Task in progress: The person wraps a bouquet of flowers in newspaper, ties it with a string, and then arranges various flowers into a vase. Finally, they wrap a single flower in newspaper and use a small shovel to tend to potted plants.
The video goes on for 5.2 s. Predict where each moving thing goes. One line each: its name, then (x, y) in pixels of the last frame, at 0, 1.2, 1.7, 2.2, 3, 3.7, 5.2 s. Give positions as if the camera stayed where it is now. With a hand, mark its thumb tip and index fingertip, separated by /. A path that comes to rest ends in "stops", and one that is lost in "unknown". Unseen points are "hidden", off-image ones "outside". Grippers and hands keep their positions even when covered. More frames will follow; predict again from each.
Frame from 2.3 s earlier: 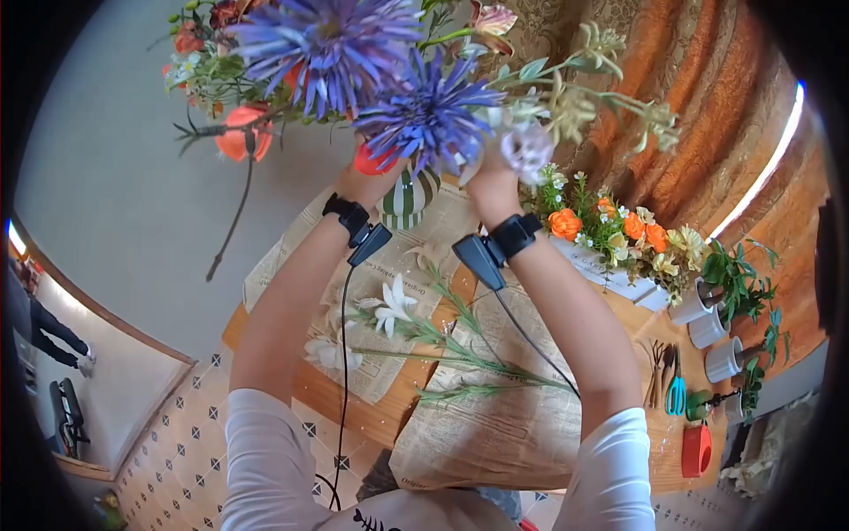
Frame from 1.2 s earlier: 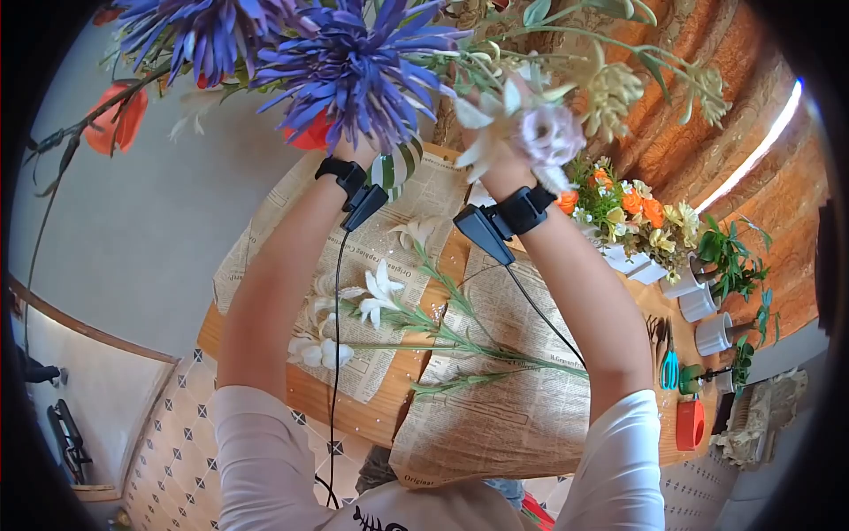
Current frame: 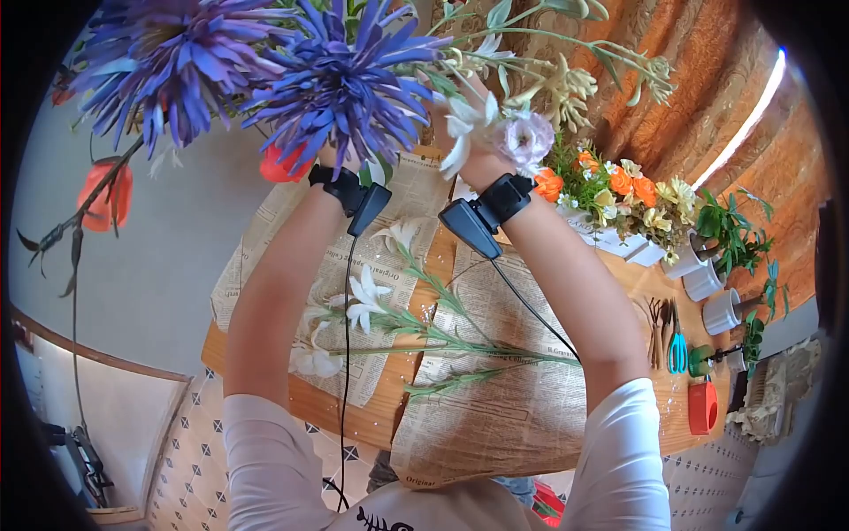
white lily stem: (463, 122) (463, 122) (463, 122) (429, 91) (446, 21) outside outside
left hand: (388, 101)/(354, 96) (380, 104)/(358, 102) (370, 107)/(352, 108) (377, 94)/(379, 102) (370, 93)/(314, 96) (356, 97)/(323, 96) (358, 100)/(323, 103)
right hand: (427, 105)/(426, 80) (420, 85)/(428, 70) (421, 78)/(431, 82) (400, 110)/(396, 90) (420, 36)/(403, 21) outside outside

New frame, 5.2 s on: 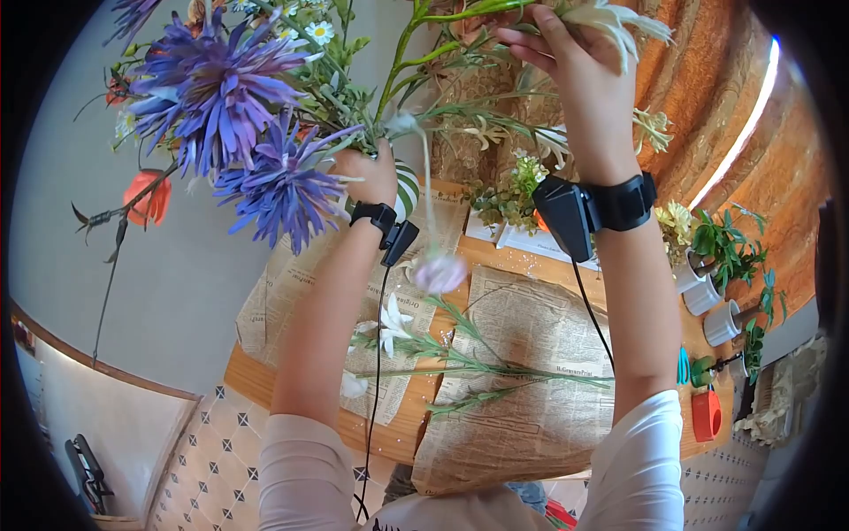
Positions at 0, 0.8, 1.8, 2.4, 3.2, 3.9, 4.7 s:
white lily stem: (511, 46) (539, 80) (582, 41) (565, 17) (673, 35) (719, 332) (637, 375)
left hand: (380, 139)/(347, 140) (381, 140)/(356, 150) (383, 139)/(349, 137) (381, 135)/(361, 145) (385, 132)/(355, 140) (482, 306)/(488, 287) (666, 443)/(662, 447)
right hand: (544, 11)/(534, 12) (548, 70)/(533, 71) (667, 5)/(656, 0) outside unknown

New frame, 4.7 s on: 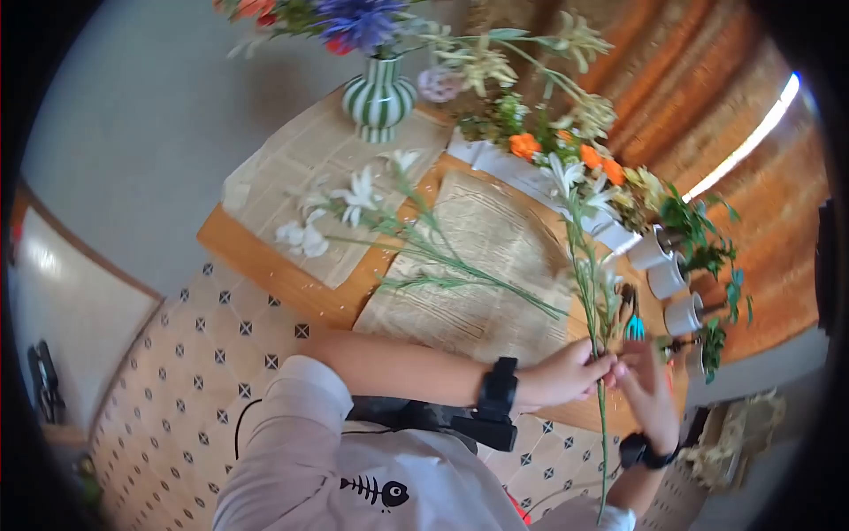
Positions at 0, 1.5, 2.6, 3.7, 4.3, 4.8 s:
white lily stem: (586, 285) (406, 236) (401, 230) (409, 222) (426, 235) (426, 235)
left hand: (615, 358)/(611, 368) (386, 246)/(407, 255) (438, 275)/(447, 243) (448, 272)/(459, 253) (341, 181)/(352, 150) (275, 28)/(261, 15)
right hand: (616, 370)/(622, 349) (499, 296)/(499, 291) (490, 299)/(487, 292) (500, 291)/(508, 270) stops

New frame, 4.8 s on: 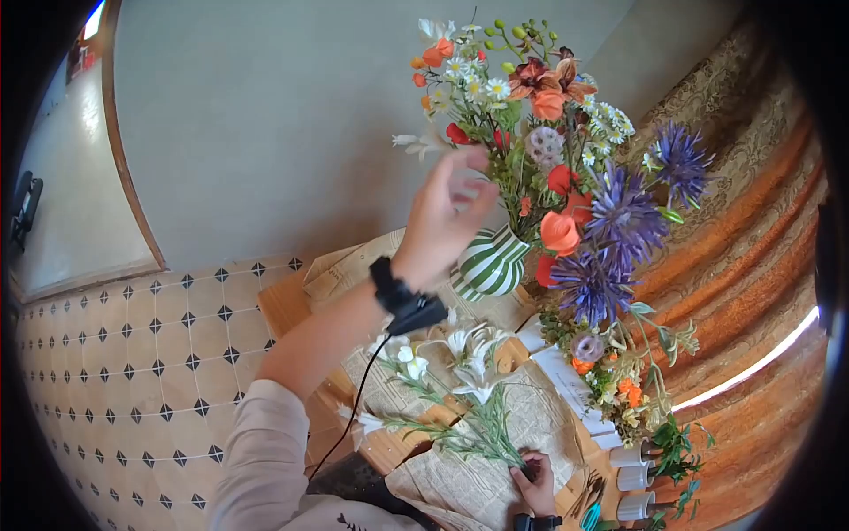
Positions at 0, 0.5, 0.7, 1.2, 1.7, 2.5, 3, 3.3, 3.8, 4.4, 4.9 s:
cream flower branch with grey-green leaves: (643, 325) (643, 325) (643, 325) (643, 325) (643, 325) (625, 322) (621, 333) (638, 310) (700, 352) (712, 398) (672, 415)
left hand: (495, 192)/(483, 155) (509, 138)/(494, 138) (516, 142)/(500, 136) (480, 187)/(472, 181) (442, 202)/(437, 194) (514, 275)/(524, 257) (522, 280)/(525, 266) (512, 269)/(516, 260) (519, 270)/(522, 264) (520, 314)/(524, 287) (559, 433)/(569, 396)
right hand: (510, 471)/(526, 459) (510, 471)/(528, 458) (512, 471)/(528, 459) (524, 471)/(534, 454) (579, 406)/(583, 387) (582, 272)/(583, 259) (564, 278)/(566, 261) (572, 253)/(570, 246) (688, 296)/(687, 289) (689, 406)/(682, 404) (639, 481)/(630, 476)

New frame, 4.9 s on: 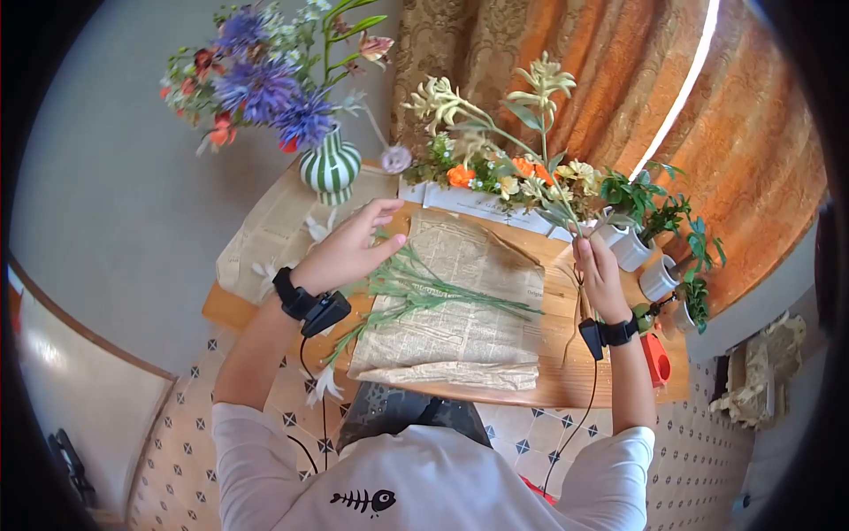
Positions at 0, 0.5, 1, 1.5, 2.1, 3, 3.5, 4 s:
cream flower branch with grey-green leaves: (537, 153) (424, 289) (363, 272) (362, 281) (372, 288) (370, 283) (370, 279) (365, 286)
left hand: (401, 239)/(397, 205) (272, 266)/(266, 247) (260, 268)/(257, 250) (344, 346)/(353, 331) (342, 332)/(358, 319) (343, 306)/(359, 297) (342, 312)/(359, 302) (342, 317)/(360, 301)
right hand: (580, 241)/(571, 243) (517, 309)/(506, 273) (433, 292)/(421, 266) (428, 294)/(421, 277) (442, 295)/(445, 288) (445, 303)/(444, 287) (444, 307)/(443, 297) (438, 298)/(435, 280)

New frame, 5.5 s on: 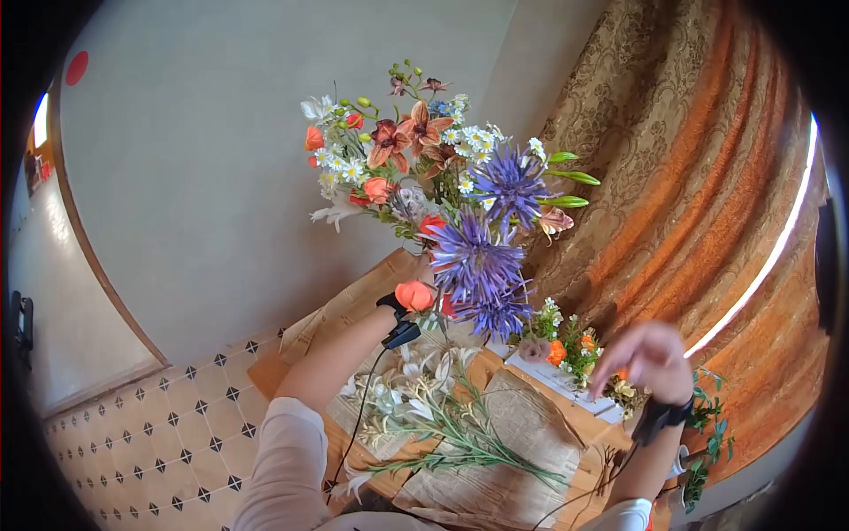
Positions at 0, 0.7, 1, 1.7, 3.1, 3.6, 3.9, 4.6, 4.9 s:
sprig of small white daisies: (475, 157) (471, 172) (473, 177) (482, 168) (738, 395) (459, 419) (424, 391) (394, 418) (388, 426)
left hand: (452, 293)/(443, 271) (434, 302)/(428, 282) (429, 305)/(423, 284) (432, 305)/(427, 284) (430, 294)/(426, 266) (445, 360)/(444, 349) (469, 443)/(476, 429) (438, 441)/(445, 430) (438, 458)/(441, 448)
right hand: (634, 369)/(609, 365) (483, 210)/(487, 198) (480, 203)/(483, 199) (493, 185)/(494, 199) (745, 397)/(744, 386) (467, 428)/(469, 425) (454, 395)/(448, 373) (525, 474)/(529, 465) (527, 480)/(534, 474)

